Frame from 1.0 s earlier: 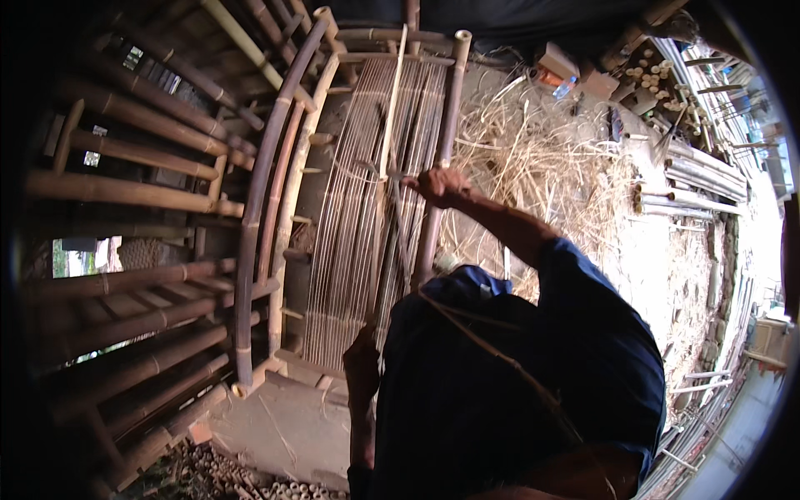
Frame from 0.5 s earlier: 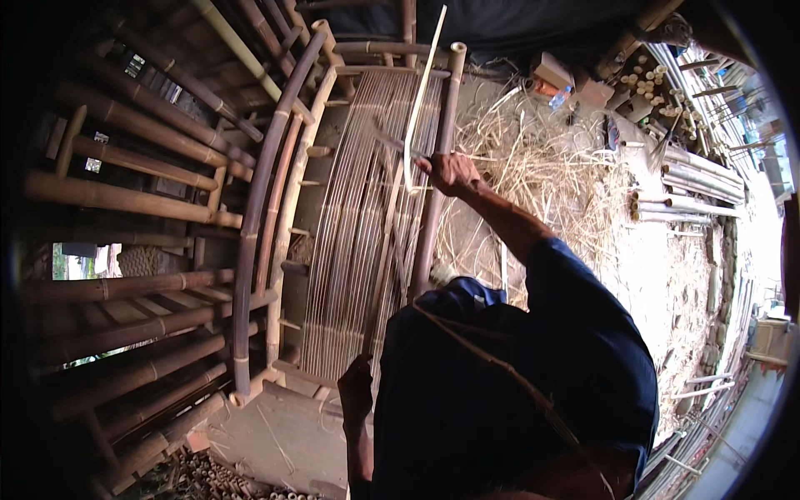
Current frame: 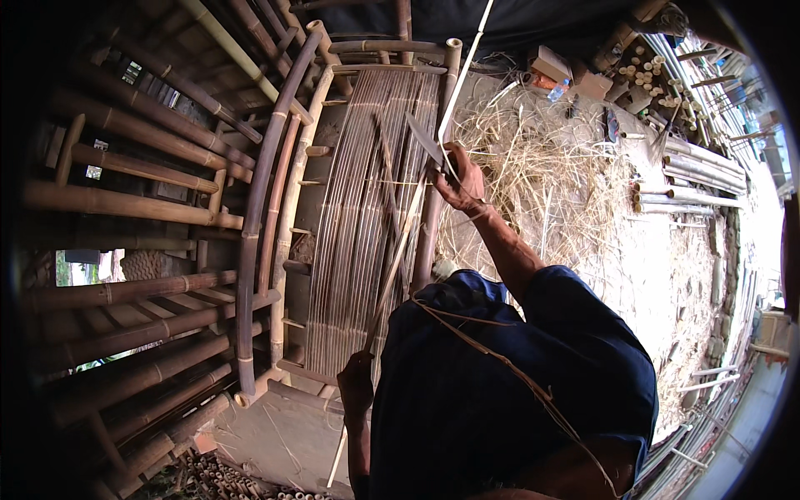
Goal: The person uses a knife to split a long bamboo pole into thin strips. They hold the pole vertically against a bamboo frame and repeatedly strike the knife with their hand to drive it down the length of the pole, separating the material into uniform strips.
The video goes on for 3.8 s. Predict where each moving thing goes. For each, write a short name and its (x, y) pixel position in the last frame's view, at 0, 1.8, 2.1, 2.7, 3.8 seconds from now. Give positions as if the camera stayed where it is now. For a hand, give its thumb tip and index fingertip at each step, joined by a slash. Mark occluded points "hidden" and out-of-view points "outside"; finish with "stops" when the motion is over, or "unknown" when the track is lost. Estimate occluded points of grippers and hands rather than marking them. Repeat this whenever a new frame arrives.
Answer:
curved steel knife: (432, 149) (356, 257) (368, 198) (402, 128) (418, 116)
long pale bamboo strip: (408, 225) (362, 228) (367, 230) (384, 222) (382, 220)
left hand: (362, 359)/(369, 355) (369, 274)/(376, 268) (375, 298)/(375, 283) (378, 333)/(377, 320) (359, 368)/(346, 346)
right hand: (430, 172)/(444, 150) (372, 263)/(385, 251) (380, 208)/(393, 199) (413, 144)/(417, 124) (410, 130)/(405, 151)

